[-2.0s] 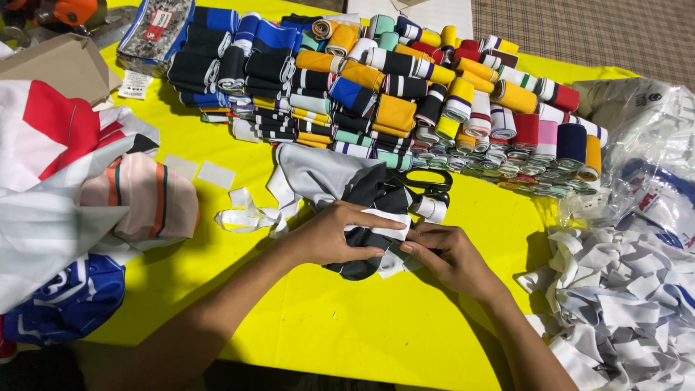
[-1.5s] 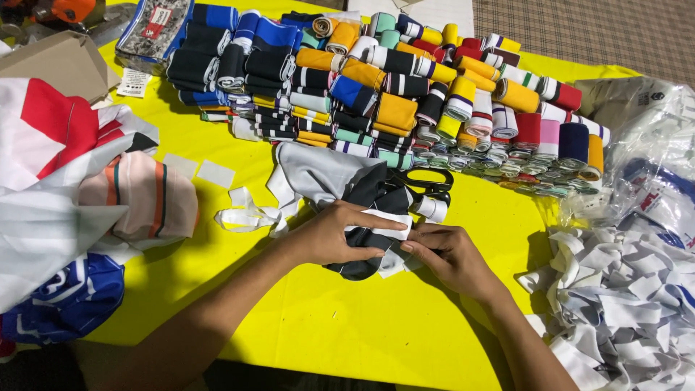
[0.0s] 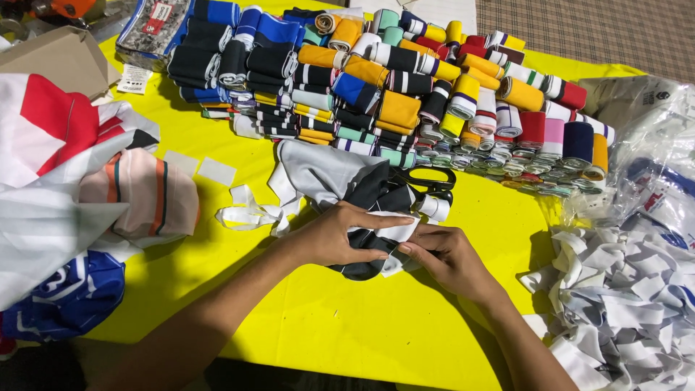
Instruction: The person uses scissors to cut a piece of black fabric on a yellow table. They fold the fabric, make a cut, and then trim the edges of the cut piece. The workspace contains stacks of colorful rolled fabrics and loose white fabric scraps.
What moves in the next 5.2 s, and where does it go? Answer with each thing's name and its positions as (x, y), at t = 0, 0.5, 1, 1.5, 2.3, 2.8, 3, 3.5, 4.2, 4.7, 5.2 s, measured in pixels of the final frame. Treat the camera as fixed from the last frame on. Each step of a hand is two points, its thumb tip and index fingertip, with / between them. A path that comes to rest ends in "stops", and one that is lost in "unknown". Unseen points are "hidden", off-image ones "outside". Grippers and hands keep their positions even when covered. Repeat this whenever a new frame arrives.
left hand: (385, 258)/(414, 220) (385, 259)/(416, 220) (385, 261)/(417, 221) (385, 261)/(417, 222) (386, 261)/(418, 221) (387, 259)/(419, 218) (388, 260)/(419, 218) (388, 261)/(420, 217) (388, 261)/(419, 216) (386, 258)/(412, 204) (388, 253)/(403, 169)
right hand: (399, 243)/(387, 247) (399, 244)/(384, 240) (397, 245)/(382, 236) (393, 243)/(383, 246) (391, 240)/(387, 253) (388, 240)/(393, 261) (388, 242)/(395, 265) (388, 241)/(395, 263) (387, 241)/(398, 268) (392, 240)/(384, 242) (392, 244)/(392, 232)

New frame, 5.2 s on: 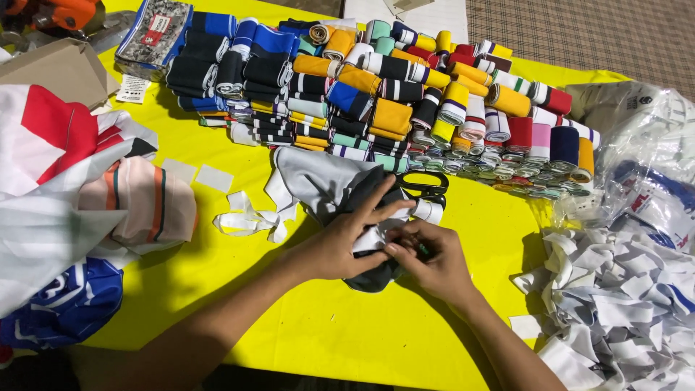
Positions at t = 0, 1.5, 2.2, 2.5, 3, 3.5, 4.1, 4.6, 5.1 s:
black and grey fabric piece: (353, 198) (357, 197) (358, 191) (359, 192) (354, 188) (354, 190) (352, 186) (365, 175) (366, 179)
small thread snips: (418, 249) (450, 229) (430, 231) (433, 231) (417, 243) (399, 235) (394, 232) (399, 212) (399, 214)
left hand: (383, 256)/(395, 173) (395, 242)/(388, 230) (386, 220)/(395, 198) (375, 213)/(385, 204) (381, 216)/(387, 194) (378, 208)/(387, 192) (381, 216)/(386, 188) (385, 193)/(390, 161) (386, 198)/(391, 162)
right hand: (387, 247)/(386, 235) (451, 219)/(427, 228) (410, 237)/(406, 237) (406, 230)/(410, 231) (423, 239)/(401, 227) (410, 235)/(385, 257) (404, 235)/(383, 262) (407, 211)/(391, 241) (407, 218)/(377, 221)

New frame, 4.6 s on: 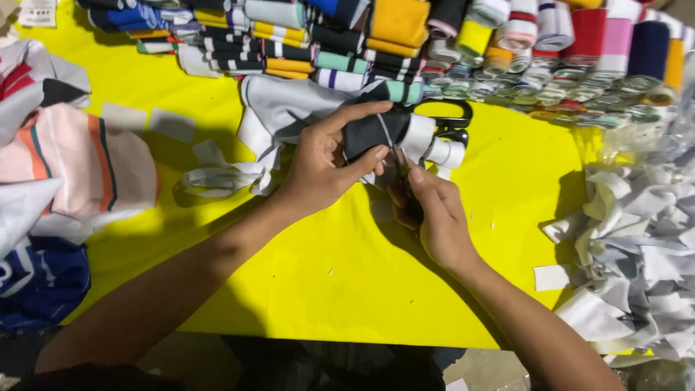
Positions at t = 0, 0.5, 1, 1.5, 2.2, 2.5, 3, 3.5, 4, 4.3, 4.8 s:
black and grey fabric piece: (358, 128) (361, 132) (357, 142) (359, 149) (362, 149) stops
small thread snips: (404, 172) (405, 174) (400, 181) stops
left hand: (386, 150)/(391, 106) (387, 156)/(393, 108) (387, 172)/(393, 123) (386, 179)/(398, 132) (386, 186)/(399, 133) (386, 188)/(399, 136) (386, 187)/(397, 130) (385, 188)/(397, 130) (387, 194)/(400, 135) stops
right hand: (415, 171)/(395, 207) (415, 180)/(378, 184) (410, 183)/(382, 211) (409, 187)/(389, 220) (409, 188)/(390, 216) (405, 189)/(394, 223) (404, 188)/(394, 225) (405, 189)/(386, 217) (405, 189)/(384, 216) (406, 189)/(390, 221) (407, 190)/(385, 217)

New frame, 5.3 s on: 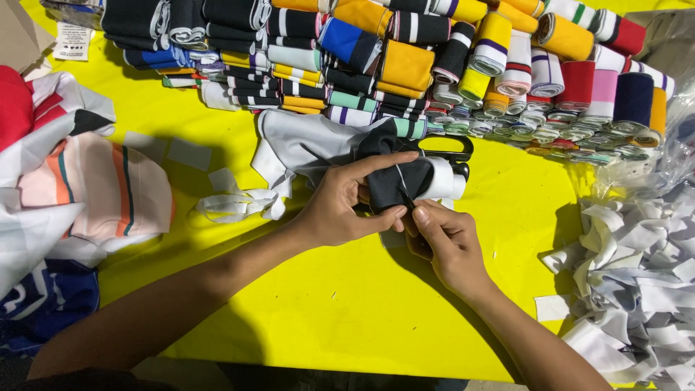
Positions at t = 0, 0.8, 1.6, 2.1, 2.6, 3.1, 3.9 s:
left hand: (403, 215)/(416, 158) (403, 214)/(416, 156) (403, 217)/(418, 157) (403, 222)/(420, 161) (403, 223)/(423, 164) (406, 227)/(426, 165) (401, 194)/(410, 154)
right hand: (418, 210)/(395, 229) (416, 207)/(395, 234) (416, 207)/(396, 234) (417, 207)/(398, 237) (418, 209)/(395, 230) (417, 208)/(394, 230) (420, 203)/(409, 243)

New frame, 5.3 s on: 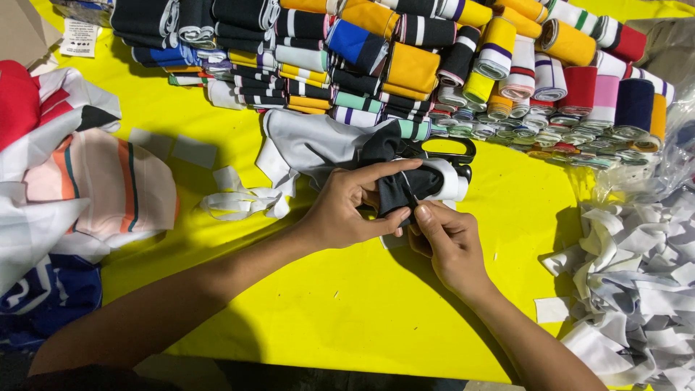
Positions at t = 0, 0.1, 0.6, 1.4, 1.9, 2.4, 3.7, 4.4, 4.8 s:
black and grey fabric piece: (386, 182) (385, 182) (386, 183) (381, 170) (380, 164) (402, 166) (384, 156) (378, 161) (377, 168)
small thread snips: (416, 203) (415, 203) (416, 203) (417, 201) (453, 213) (487, 220) (426, 207) (410, 196) (409, 196)
left hand: (405, 218)/(421, 164) (405, 218)/(421, 164) (408, 221)/(423, 168) (402, 188)/(414, 150) (417, 223)/(432, 168) (422, 205)/(432, 138) (384, 162)/(389, 141) (386, 174)/(386, 148) (391, 178)/(396, 151)
right hand: (419, 209)/(401, 235) (419, 210)/(402, 233) (419, 210)/(402, 229) (426, 206)/(401, 219) (425, 209)/(419, 215) (466, 218)/(459, 216) (440, 196)/(391, 195) (421, 201)/(393, 221) (422, 199)/(392, 215)

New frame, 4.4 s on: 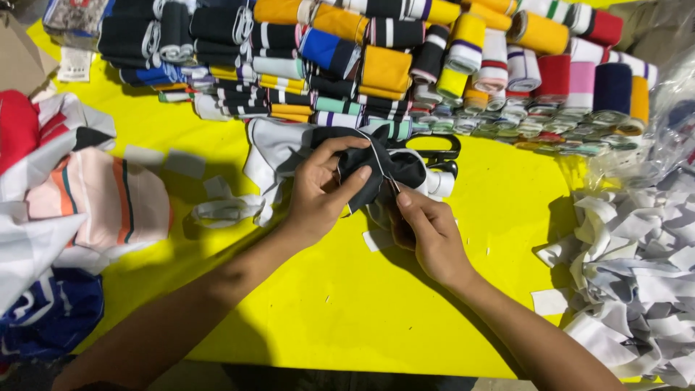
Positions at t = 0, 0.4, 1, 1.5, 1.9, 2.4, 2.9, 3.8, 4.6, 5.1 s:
black and grey fabric piece: (358, 161) (358, 167) (357, 166) (358, 165) (361, 165) (363, 169) (364, 170) (364, 170) (366, 172) (367, 175)
left hand: (367, 173)/(366, 147) (372, 176)/(375, 149) (379, 191)/(376, 145) (380, 198)/(378, 144) (382, 201)/(381, 143) (383, 206)/(384, 150) (384, 208)/(385, 148) (384, 209)/(386, 147) (388, 215)/(390, 149) (388, 219)/(393, 155)

